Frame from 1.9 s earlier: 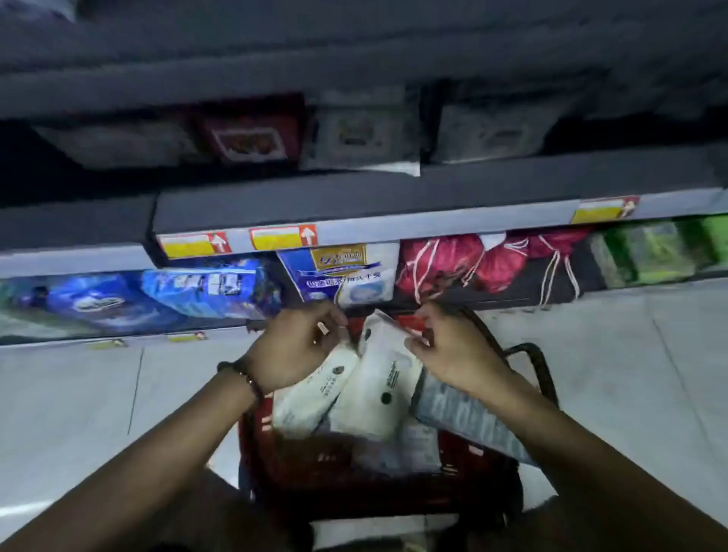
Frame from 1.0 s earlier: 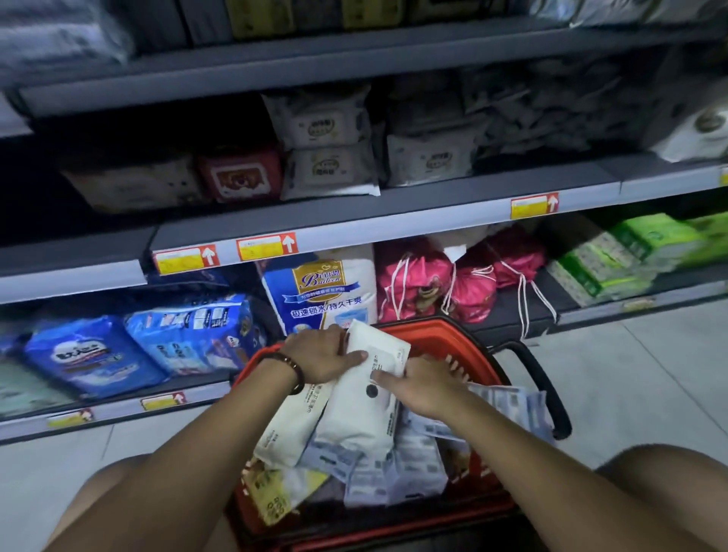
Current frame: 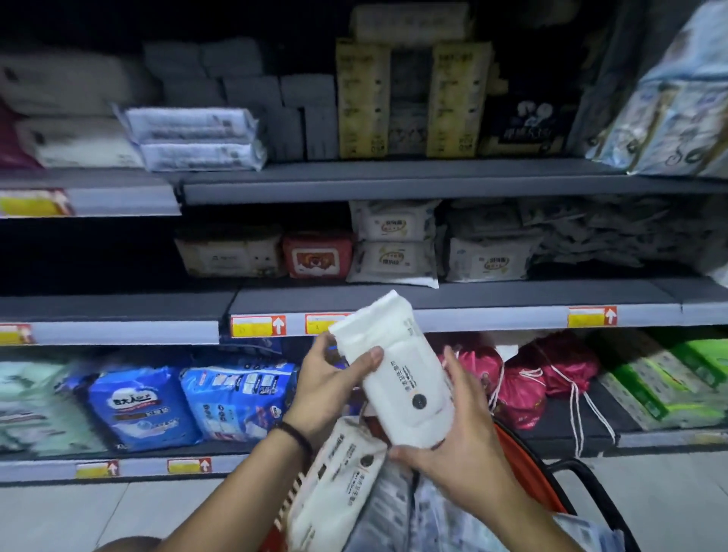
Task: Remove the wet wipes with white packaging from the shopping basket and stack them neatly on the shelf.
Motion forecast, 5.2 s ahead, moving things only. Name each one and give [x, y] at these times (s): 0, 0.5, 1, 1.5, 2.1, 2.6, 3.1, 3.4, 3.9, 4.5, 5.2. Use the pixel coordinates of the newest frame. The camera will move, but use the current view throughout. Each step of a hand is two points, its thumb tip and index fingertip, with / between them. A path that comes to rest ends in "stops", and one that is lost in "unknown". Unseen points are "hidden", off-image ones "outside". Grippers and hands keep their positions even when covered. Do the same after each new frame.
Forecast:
white wet wipes pack: [395, 370] [251, 274] [69, 125] [80, 160] [55, 147] stops
white wet wipes pack: [338, 487] [338, 487] [338, 487] [338, 487] [338, 487] [346, 471] [344, 435] [354, 400] [342, 364] outside outside
left hand: [380, 358]/[359, 340] [114, 234]/[112, 237] [40, 183]/outside [93, 197]/outside [282, 390]/[276, 387] [378, 511]/[334, 456] [356, 436]/[346, 409] [351, 397]/[357, 382] [315, 346]/[294, 343] outside outside
right hand: [388, 461]/[445, 346] [237, 354]/[294, 234] [2, 142]/[44, 68] outside/[79, 123] [258, 357]/[273, 344] [365, 493]/[379, 468] [362, 466]/[384, 420] [366, 456]/[377, 414] [347, 444]/[410, 353] [121, 130]/[133, 26] [44, 73]/[66, 70]

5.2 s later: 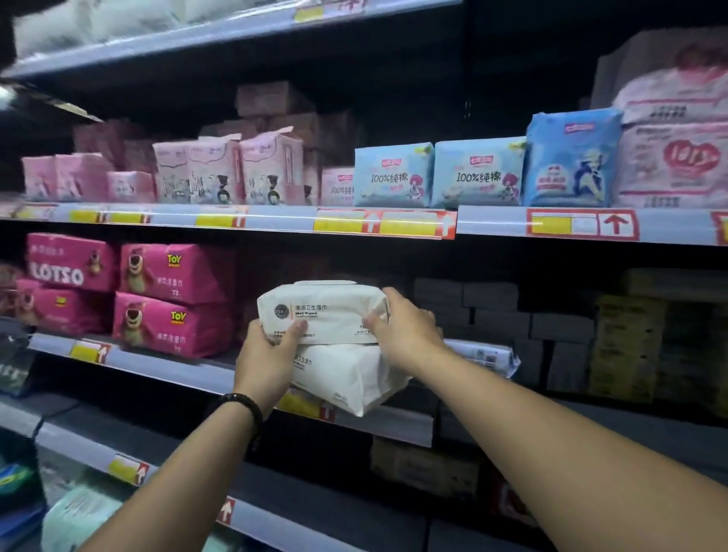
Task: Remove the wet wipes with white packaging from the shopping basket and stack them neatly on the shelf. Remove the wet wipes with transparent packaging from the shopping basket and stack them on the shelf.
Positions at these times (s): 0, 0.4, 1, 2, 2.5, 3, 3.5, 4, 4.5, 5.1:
left hand: [303, 318]/[286, 325] [406, 424]/[403, 409] outside outside outside outside outside outside outside outside
right hand: [366, 312]/[375, 306] [462, 456]/[462, 444] outside outside outside outside outside outside outside outside

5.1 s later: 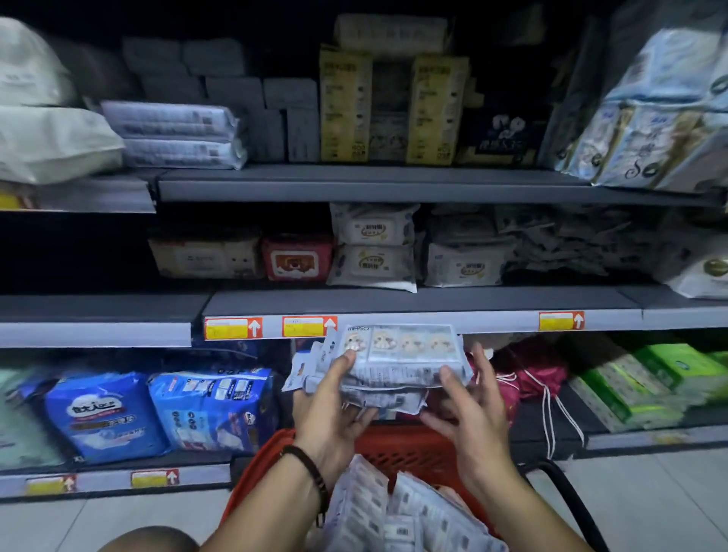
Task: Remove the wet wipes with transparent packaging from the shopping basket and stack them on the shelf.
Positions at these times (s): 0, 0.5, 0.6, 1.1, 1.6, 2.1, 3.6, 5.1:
transparent wet wipes pack: [364, 389] [349, 343] [334, 315] [194, 119] [170, 97] [170, 94] hidden [159, 93]
transparent wet wipes pack: [398, 355] [365, 300] [342, 260] outside [121, 9] [125, 4] hidden hidden
transparent wet wipes pack: [356, 503] hidden hidden hidden hidden hidden [345, 524] [388, 432]
transparent wet wipes pack: [400, 533] hidden hidden hidden hidden hidden outside [451, 378]
left hand: [360, 353]/[350, 362] [333, 331]/[318, 323] [323, 321]/[299, 295] [140, 74]/[84, 38] [138, 84]/[122, 55] [136, 81]/[115, 29] [367, 501]/[345, 485] [369, 470]/[368, 393]
right hand: [437, 376]/[470, 340] [382, 344]/[436, 300] [363, 311]/[416, 268] [199, 66]/[273, 32] [163, 45]/[213, 50] [182, 69]/[225, 30] [379, 542]/[400, 535] [473, 403]/[473, 389]

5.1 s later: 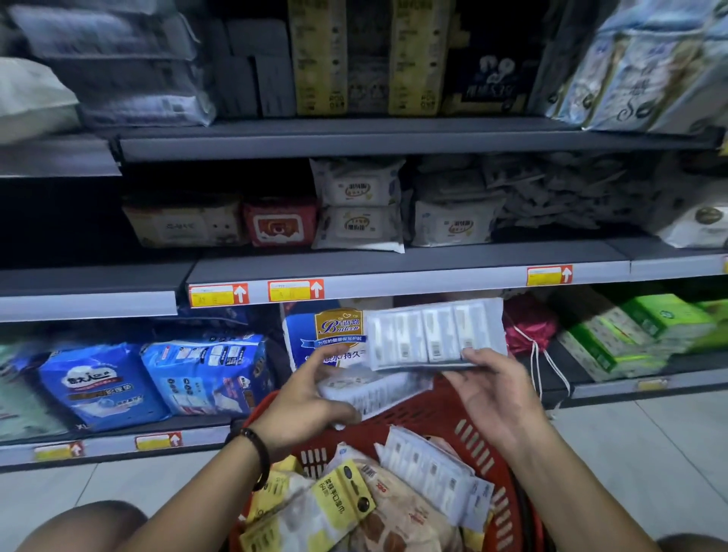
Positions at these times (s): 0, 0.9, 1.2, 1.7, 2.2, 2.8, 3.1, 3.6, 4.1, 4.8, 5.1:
transparent wet wipes pack: [373, 387] [362, 362] [344, 314] [286, 90] [275, 113] [283, 106] stops
transparent wet wipes pack: [435, 333] [377, 320] [371, 269] [296, 36] [278, 73] stops
transparent wet wipes pack: [435, 476] [435, 476] [435, 476] [435, 476] [435, 476] [435, 476] [435, 476] [417, 463] [385, 445] [386, 370] [379, 339]
left hand: [356, 422]/[354, 351] [355, 366]/[333, 302] [337, 324]/[312, 246] [264, 80]/outside [286, 120]/[254, 64] [311, 214]/[305, 196] [354, 433]/[348, 428] [385, 471]/[377, 454] [395, 408]/[403, 432] [338, 331]/[377, 364] [351, 343]/[348, 333]
right hand: [457, 356]/[458, 343] [407, 351]/[437, 288] [390, 291]/[429, 238] [299, 36]/outside [281, 75]/[335, 58] [363, 164]/[367, 154] [428, 434]/[427, 426] [439, 503]/[451, 458] [383, 469]/[392, 456] [428, 347]/[430, 347] [416, 330]/[430, 337]

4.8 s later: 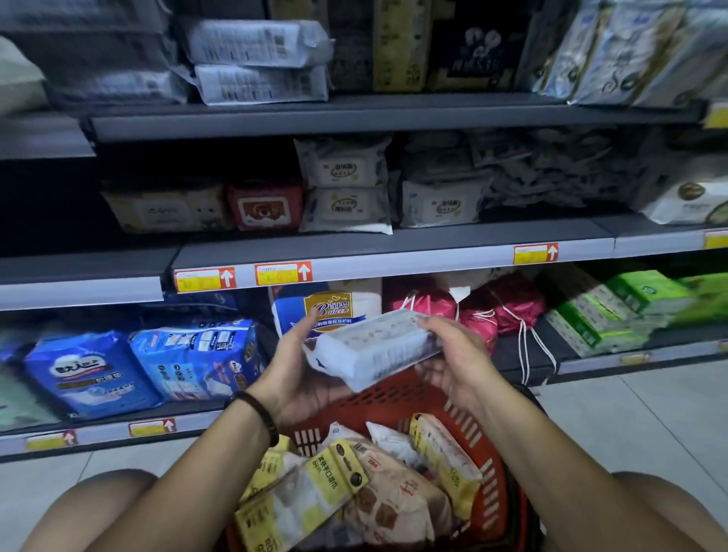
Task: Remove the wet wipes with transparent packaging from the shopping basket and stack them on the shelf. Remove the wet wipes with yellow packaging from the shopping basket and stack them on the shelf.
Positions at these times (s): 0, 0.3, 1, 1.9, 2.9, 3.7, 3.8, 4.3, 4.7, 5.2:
transparent wet wipes pack: [373, 347] [365, 317] [268, 28] [244, 0] stops
yellow wet wipes pack: [301, 499] [301, 499] hidden hidden [306, 518] [275, 431] [271, 425] [256, 378] [259, 365] [321, 364]
yellow wet wipes pack: hidden hidden hidden hidden hidden [302, 487] [293, 494] [302, 476] [369, 364] [345, 329]
left hand: [325, 311]/[365, 343] [338, 322]/[335, 313] [206, 37]/[183, 37] [243, 104]/[242, 79] [342, 509]/[324, 468] [282, 422]/[275, 397] [277, 411]/[268, 391] [255, 369]/[249, 361] [252, 338]/[243, 343] [332, 307]/[326, 329]
right hand: [415, 325]/[418, 325] [402, 308]/[417, 315] [341, 10]/[347, 5] [322, 103]/[324, 102] [341, 493]/[349, 455] [317, 517]/[320, 450] [317, 519]/[326, 449] [318, 476]/[333, 449] [387, 364]/[385, 371] [349, 375]/[356, 331]

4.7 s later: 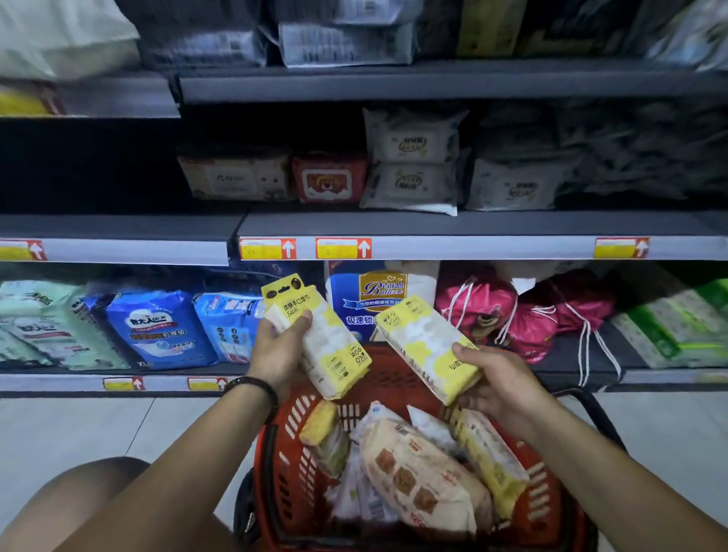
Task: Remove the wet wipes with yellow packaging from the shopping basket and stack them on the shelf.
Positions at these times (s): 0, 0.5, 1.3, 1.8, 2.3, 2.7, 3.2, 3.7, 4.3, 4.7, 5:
yellow wet wipes pack: [318, 337] [382, 344] [370, 271] [414, 306] [417, 267] [492, 115] [505, 29] [479, 32] [487, 39] hidden hidden
yellow wet wipes pack: [429, 348] [410, 310] [417, 288] [414, 269] [426, 220] [544, 52] outside outside outside hidden hidden
left hand: [312, 310]/[302, 314] [400, 286]/[385, 309] [405, 301]/[395, 282] [381, 253]/[389, 260] [378, 226]/[368, 222] [509, 125]/[450, 63] outside [483, 55]/outside [423, 376]/[411, 368] [388, 417]/[384, 406] [376, 420]/[363, 409]
right hand: [448, 351]/[444, 358] [411, 358]/[422, 313] [433, 323]/[436, 305] [440, 312]/[457, 253] [467, 290]/[485, 200] [555, 117]/[631, 30] outside [509, 4]/outside [494, 352]/[495, 352] [484, 463]/[495, 436] [459, 439]/[480, 423]

